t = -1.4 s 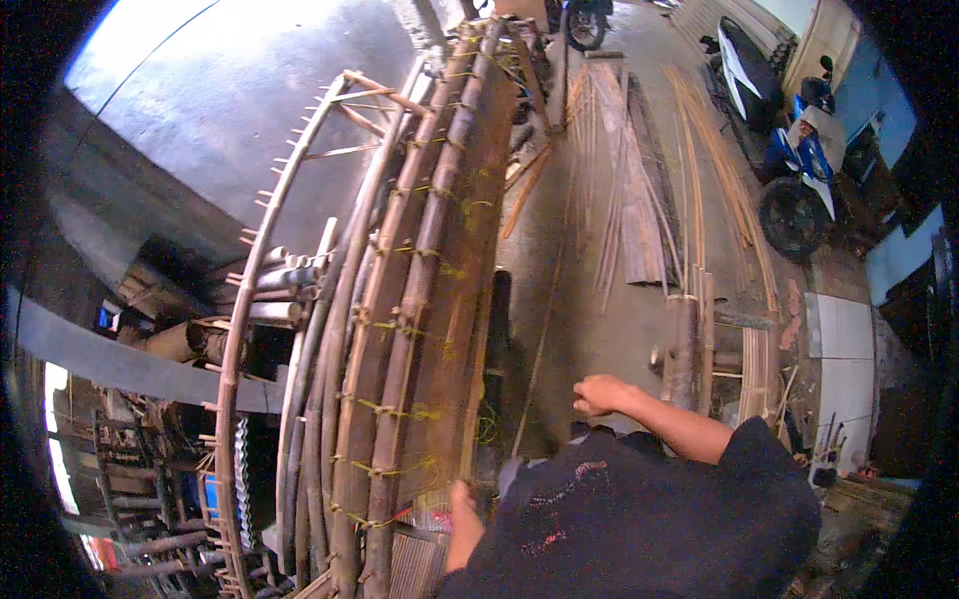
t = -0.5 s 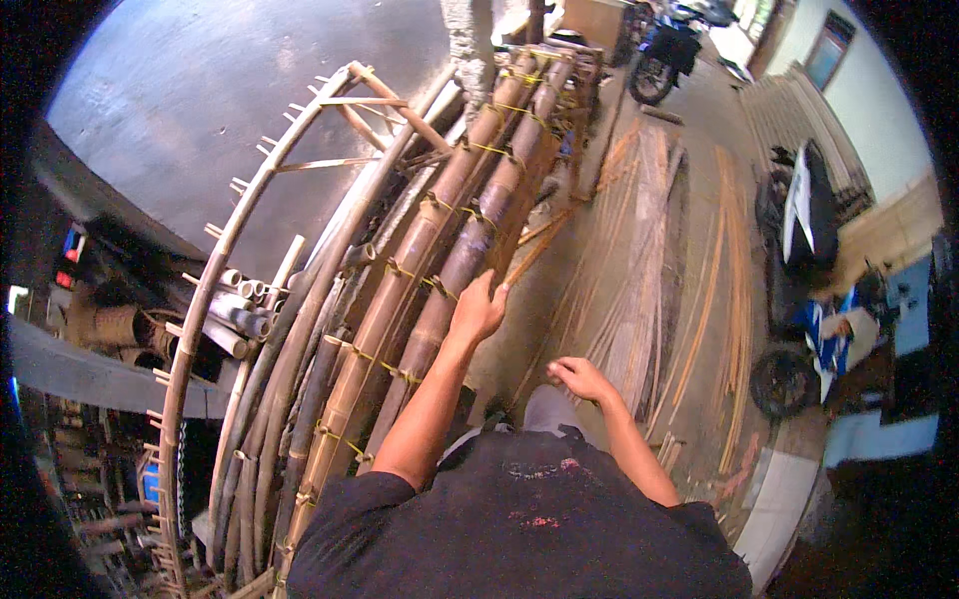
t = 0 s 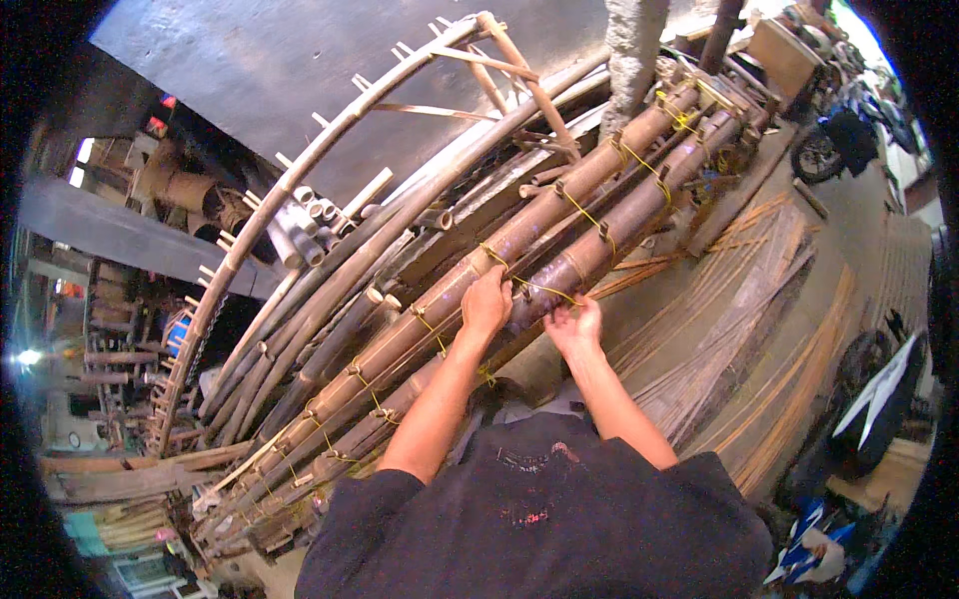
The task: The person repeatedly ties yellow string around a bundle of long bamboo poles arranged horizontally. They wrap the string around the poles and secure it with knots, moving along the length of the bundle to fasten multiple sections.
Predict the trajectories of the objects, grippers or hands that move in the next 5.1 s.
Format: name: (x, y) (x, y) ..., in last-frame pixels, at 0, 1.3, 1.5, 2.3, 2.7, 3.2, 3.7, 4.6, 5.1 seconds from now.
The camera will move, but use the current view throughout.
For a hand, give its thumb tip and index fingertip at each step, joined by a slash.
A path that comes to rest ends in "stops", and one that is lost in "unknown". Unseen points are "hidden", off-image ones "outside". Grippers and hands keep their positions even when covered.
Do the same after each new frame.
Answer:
yellow string 4: (527, 285) (508, 275) (509, 272) (505, 265) stops
yellow string 5: (432, 329) (432, 329) (432, 329) (363, 330) (381, 318) (428, 336) stops
yellow string 6: (367, 389) (367, 389) (367, 389) (367, 389) (367, 389) (367, 389) (315, 394) (367, 398) (362, 397)
yellow string 7: hidden hidden hidden hidden hidden hidden (311, 435) (311, 435) (284, 436)
left hand: (510, 282)/(502, 270) (453, 223)/(450, 229) (309, 212)/(312, 213) (440, 334)/(438, 323) (431, 330)/(435, 322) (408, 272)/(412, 273) (385, 387)/(378, 376) (352, 319)/(354, 320) (344, 420)/(334, 404)
right hand: (580, 294)/(565, 291) (530, 342)/(547, 344) (614, 301)/(608, 314) (365, 350)/(376, 358) (394, 323)/(404, 331) (476, 376)/(469, 386) (338, 405)/(342, 406) (384, 460)/(401, 451) (295, 443)/(294, 446)

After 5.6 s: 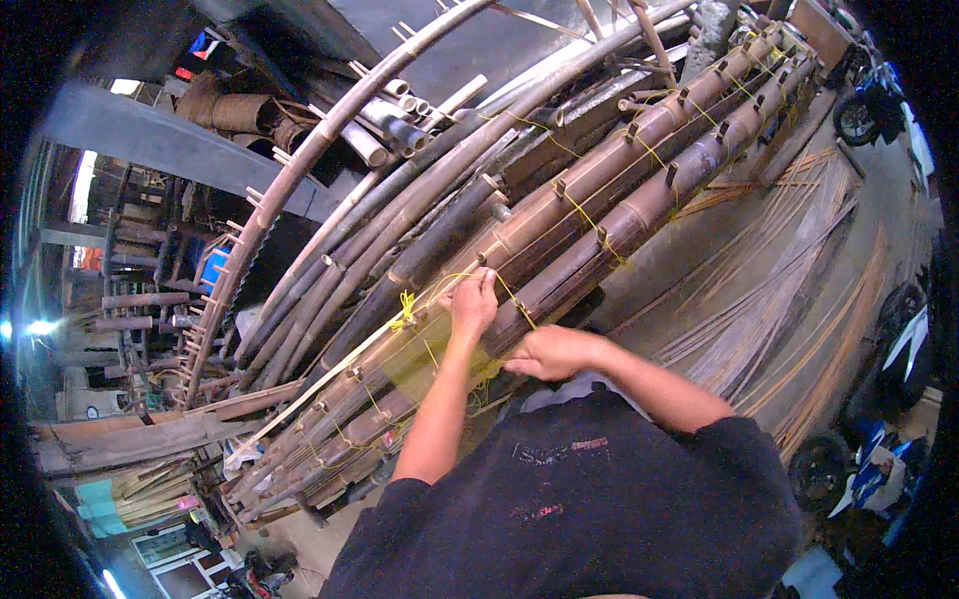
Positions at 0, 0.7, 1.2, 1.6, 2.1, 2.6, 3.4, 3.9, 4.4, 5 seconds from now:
yellow string 8: (430, 352) (430, 352) (374, 344) (430, 351) (435, 341) (435, 341) (435, 341) (435, 341) (435, 341) hidden
yellow string 9: hidden hidden hidden hidden (388, 382) (343, 401) (371, 388) (367, 397) stops
yellow string 10: hidden hidden hidden hidden (309, 435) (309, 435) (309, 435) (301, 442) (340, 422) (336, 419)
left hand: (485, 275)/(487, 275) (416, 312)/(412, 305) (430, 330)/(429, 322) (391, 287)/(404, 290) (361, 348)/(362, 346) (375, 369)/(377, 358) (339, 334)/(343, 333) (340, 411)/(336, 397) (316, 395)/(327, 397) (314, 426)/(314, 419)
right hand: (503, 360)/(521, 358) (467, 376)/(456, 380) (382, 313)/(402, 309) (441, 408)/(458, 409) (406, 432)/(402, 431) (333, 357)/(352, 345) (381, 461)/(379, 446) (285, 413)/(303, 401) (356, 466)/(373, 467) (332, 456)/(330, 458)

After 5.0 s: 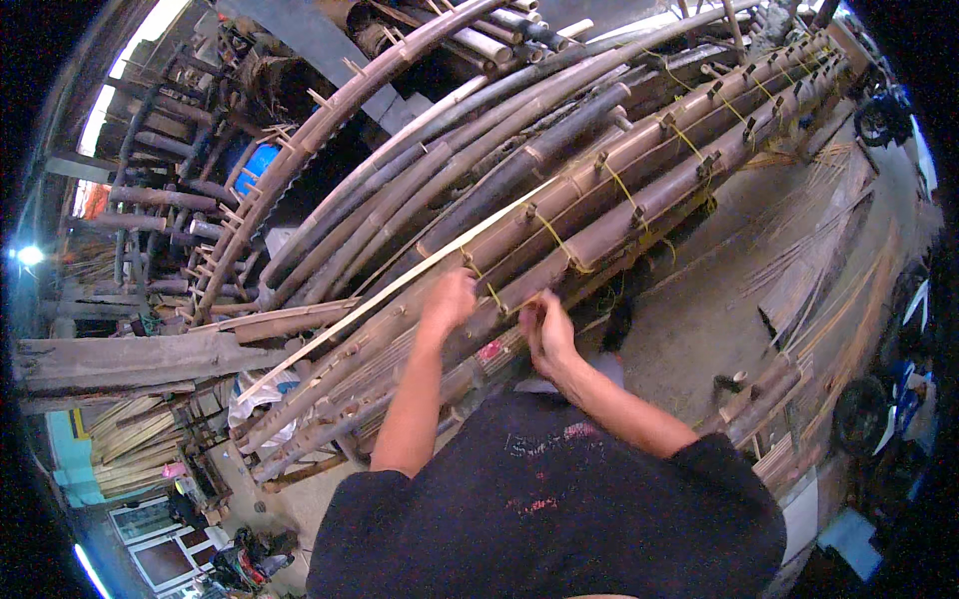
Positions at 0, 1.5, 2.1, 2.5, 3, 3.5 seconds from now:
long bamboo slat: hidden (790, 251) (790, 251) (790, 251) (790, 251) (836, 208)
left hand: (475, 269)/(468, 267) (601, 149)/(582, 146) (785, 242)/(776, 236) (768, 267)/(763, 266) (746, 274)/(744, 269) (787, 225)/(782, 235)
right hand: (524, 297)/(513, 306) (709, 352)/(708, 354) (768, 314)/(762, 320) (755, 291)/(748, 293) (770, 299)/(764, 298) (799, 264)/(788, 265)

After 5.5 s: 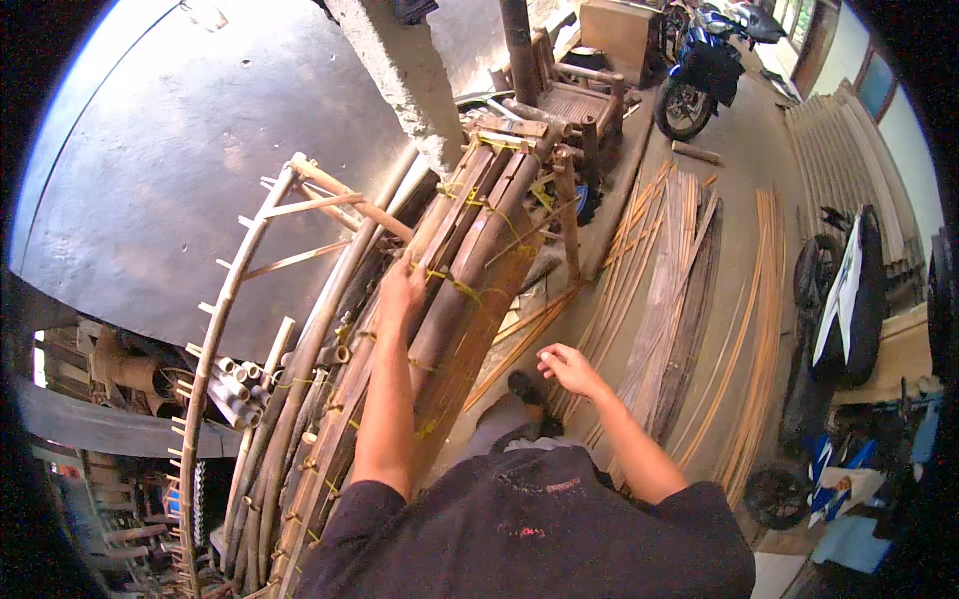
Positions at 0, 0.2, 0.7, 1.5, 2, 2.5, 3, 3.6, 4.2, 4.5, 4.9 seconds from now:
long bamboo slat: (387, 322) (417, 282) (418, 287) (412, 281) (400, 412) stops
yellow string 1: (502, 142) (502, 142) (502, 142) (502, 142) (502, 142) (498, 146) (482, 157) (506, 144) stops
yellow string 2: (479, 202) (479, 202) (479, 202) (445, 184) (474, 198) stops
yellow string 3: (447, 280) (447, 280) (447, 280) (447, 280) (447, 280) (447, 280) (447, 280) (439, 266) (430, 252) (383, 283) (443, 267)
left hand: (415, 273)/(403, 260) (445, 236)/(439, 234) (465, 228)/(460, 229) (472, 217)/(470, 224) (422, 165)/(429, 172) (509, 161)/(501, 161) (504, 162)/(503, 166) (448, 146)/(445, 150) (446, 291)/(434, 290) (437, 277)/(440, 283) (403, 251)/(414, 257)
right hand: (543, 361)/(540, 364) (558, 324)/(554, 330) (517, 240)/(514, 252) (449, 145)/(450, 163) (527, 269)/(541, 268) (553, 179)/(544, 183) (464, 149)/(468, 149) (547, 165)/(550, 182) (458, 244)/(449, 254) (388, 255)/(399, 246) (472, 326)/(488, 325)

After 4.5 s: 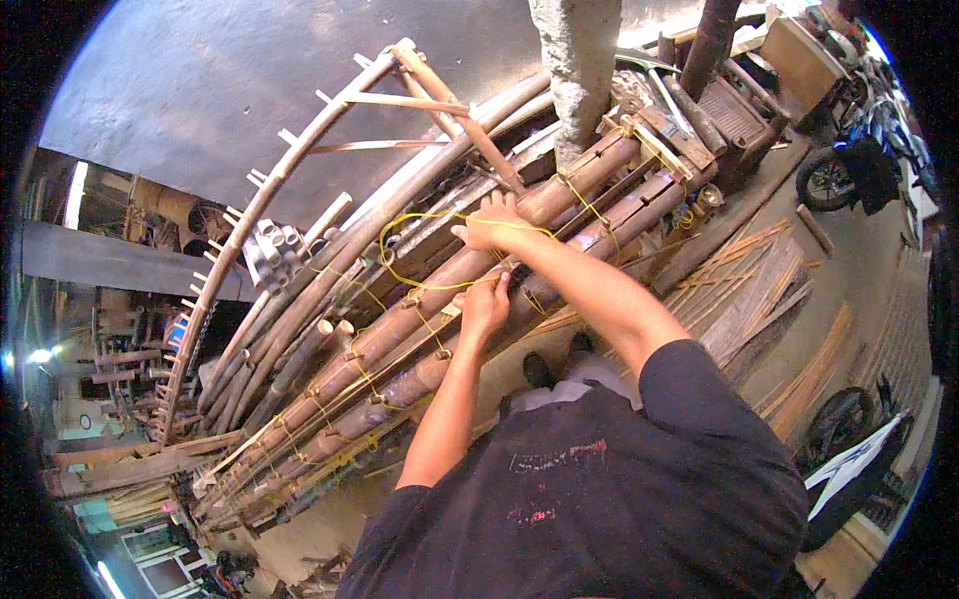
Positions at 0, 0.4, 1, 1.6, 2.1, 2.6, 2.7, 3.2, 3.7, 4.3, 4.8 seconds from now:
yellow string 3: (442, 262) (515, 284) (497, 275) stops
yellow string 4: (427, 326) (427, 326) (427, 326) (411, 322) (422, 349) (427, 337) stops
yellow string 5: (364, 377) (364, 377) (364, 377) (364, 377) (364, 377) (364, 377) (364, 377) (304, 388) (373, 386) (363, 388) (363, 388)
yellow string 6: hidden hidden (321, 420) (321, 420) (321, 420) (321, 420) (321, 420) (321, 420) (321, 420) (321, 420) (299, 424)
left hand: (504, 275)/(505, 278) (477, 240)/(487, 248) (223, 228)/(207, 230) (431, 326)/(433, 321) (400, 294)/(414, 297) (232, 250)/(235, 243) (213, 264)/(208, 260) (373, 371)/(372, 358) (359, 358)/(369, 358) (311, 349)/(316, 349) (338, 399)/(342, 389)
right hand: (459, 229)/(475, 218) (517, 353)/(534, 353) (646, 343)/(633, 334) (364, 310)/(381, 299) (435, 396)/(453, 400) (522, 372)/(522, 372) (511, 390)/(507, 388) (302, 364)/(312, 361) (382, 431)/(399, 438) (493, 446)/(474, 438) (295, 387)/(312, 372)

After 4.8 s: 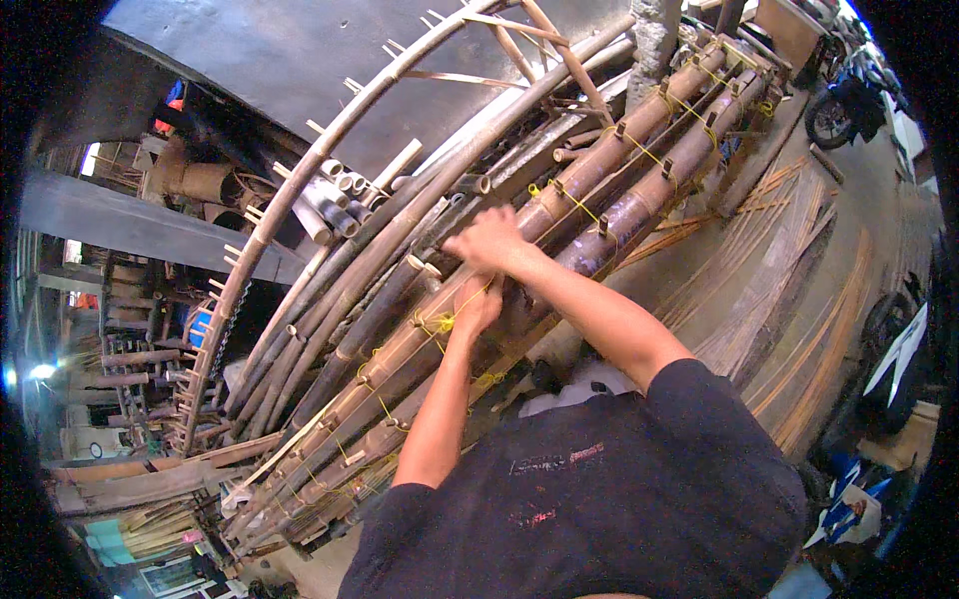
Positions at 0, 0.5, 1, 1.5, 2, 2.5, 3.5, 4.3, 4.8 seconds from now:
yellow string 6: (450, 307) (509, 280) (508, 276) (508, 276) (508, 276) (508, 276) (508, 276) hidden hidden
yellow string 7: (378, 400) (378, 400) (378, 400) (358, 385) (420, 356) (431, 343) stops
yellow string 8: hidden hidden hidden hidden hidden (394, 396) (383, 404) (370, 402) (370, 402)
yellow string 9: hidden hidden hidden hidden hidden hidden hidden (284, 454) (351, 452)
left hand: (499, 274)/(498, 267) (469, 231)/(482, 244) (409, 297)/(408, 297) (435, 336)/(436, 329) (392, 273)/(398, 277) (371, 390)/(368, 381) (337, 348)/(350, 346) (345, 427)/(335, 412) (333, 433)/(338, 430)
right hand: (452, 247)/(470, 234) (512, 361)/(528, 368) (468, 395)/(458, 401) (384, 314)/(401, 322) (467, 402)/(479, 414) (436, 416)/(416, 425) (390, 456)/(405, 454) (279, 466)/(296, 459) (357, 498)/(371, 494)

